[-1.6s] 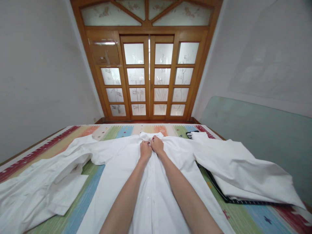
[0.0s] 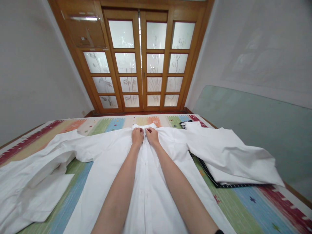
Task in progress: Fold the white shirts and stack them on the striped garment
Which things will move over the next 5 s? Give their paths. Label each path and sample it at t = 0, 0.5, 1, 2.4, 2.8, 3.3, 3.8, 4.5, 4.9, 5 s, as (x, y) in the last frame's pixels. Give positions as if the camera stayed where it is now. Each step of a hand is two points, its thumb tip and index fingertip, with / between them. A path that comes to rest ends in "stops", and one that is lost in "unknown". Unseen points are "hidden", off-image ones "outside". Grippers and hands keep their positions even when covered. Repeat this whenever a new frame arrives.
left hand: (142, 132)/(143, 132) (143, 130)/(143, 130) (144, 131)/(143, 130) (142, 130)/(142, 130) (142, 130)/(141, 129) (143, 130)/(137, 128) (144, 130)/(139, 129) (143, 130)/(139, 128) (142, 131)/(136, 124) (141, 131)/(138, 126)
right hand: (146, 130)/(144, 131) (146, 130)/(144, 130) (147, 130)/(143, 131) (144, 133)/(140, 132) (142, 134)/(140, 136) (144, 131)/(143, 133) (145, 130)/(145, 131) stops

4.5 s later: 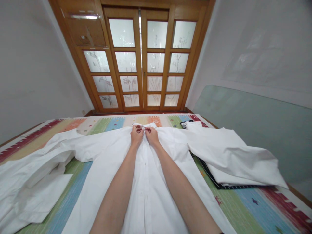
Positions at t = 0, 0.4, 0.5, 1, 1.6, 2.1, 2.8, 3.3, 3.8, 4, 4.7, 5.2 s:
left hand: (144, 130)/(140, 127) (142, 131)/(136, 123) (141, 131)/(139, 125) (139, 132)/(141, 131) (139, 141)/(141, 133) (139, 146)/(142, 143) (140, 143)/(142, 143) (141, 143)/(143, 143) (141, 143)/(143, 143) (142, 142)/(142, 144) stops
right hand: (146, 132)/(144, 130) (145, 132)/(143, 131) (147, 133)/(144, 130) (147, 132)/(147, 132) (147, 136)/(146, 133) (142, 144)/(144, 145) (146, 141)/(144, 143) stops

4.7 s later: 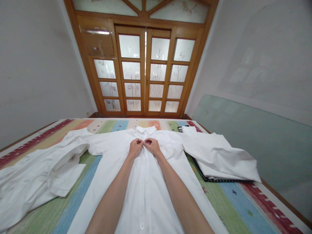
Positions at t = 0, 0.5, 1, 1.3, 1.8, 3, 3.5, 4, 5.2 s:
white short-sleeved button-up shirt: (144, 180) (144, 180) (145, 180) (145, 180) (145, 182) (146, 187) stops
left hand: (143, 142)/(143, 144) (144, 143)/(143, 144) (143, 144)/(143, 142) (141, 143)/(144, 142) (141, 156)/(144, 150) (142, 161)/(143, 162) (144, 161)/(142, 166) (144, 159)/(143, 164) (144, 160)/(146, 161)
right hand: (144, 143)/(144, 143) (145, 142)/(145, 143) (147, 142)/(145, 143) (146, 144)/(144, 143) (146, 162)/(144, 153) (149, 158)/(149, 156) (147, 160)/(148, 158) (147, 161)/(147, 158) (145, 161)/(144, 160)

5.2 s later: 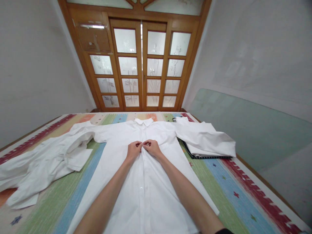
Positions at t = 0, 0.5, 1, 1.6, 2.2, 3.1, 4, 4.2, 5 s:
white short-sleeved button-up shirt: (144, 164) (144, 164) (144, 163) (144, 163) (143, 165) (143, 170) (143, 171) (144, 171) (143, 168)
left hand: (142, 144)/(144, 145) (142, 144)/(142, 144) (141, 144)/(142, 145) (141, 145)/(138, 142) (138, 152)/(141, 150) outside/(142, 213) outside (136, 191)/(136, 196) (137, 166)/(142, 165)
right hand: (143, 146)/(142, 145) (144, 145)/(142, 145) (143, 146)/(142, 145) (144, 145)/(143, 146) (145, 149)/(143, 149) outside/(158, 223) (154, 225)/(163, 228) (147, 181)/(150, 187) (142, 165)/(143, 169)

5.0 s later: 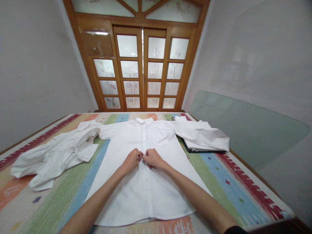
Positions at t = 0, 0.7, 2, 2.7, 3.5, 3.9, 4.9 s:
left hand: (139, 158)/(144, 157) (144, 157)/(144, 158) (145, 154)/(145, 157) (142, 155)/(143, 157) (143, 156)/(143, 155) (143, 165)/(145, 166) (148, 181)/(145, 183)
right hand: (144, 157)/(145, 160) (148, 158)/(147, 158) (144, 157)/(147, 158) (144, 158)/(146, 158) (147, 155)/(146, 155) (148, 168)/(151, 172) (152, 180)/(150, 182)

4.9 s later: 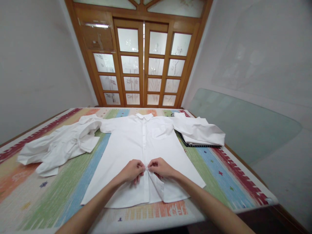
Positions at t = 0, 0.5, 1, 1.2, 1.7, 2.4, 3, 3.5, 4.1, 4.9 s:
left hand: (147, 170)/(144, 172) (147, 169)/(145, 172) (149, 168)/(145, 173) (148, 169)/(145, 174) (145, 170)/(143, 174) (139, 166)/(138, 166) (127, 153)/(126, 145) (137, 147)/(137, 142) (144, 153)/(147, 143) (142, 154)/(142, 142)
right hand: (150, 170)/(148, 171) (150, 168)/(148, 172) (150, 169)/(147, 172) (151, 170)/(146, 171) (147, 173)/(147, 172) (147, 171)/(145, 169) (154, 176)/(151, 159) (153, 159)/(148, 158) (140, 126)/(140, 123) (141, 124)/(143, 121)

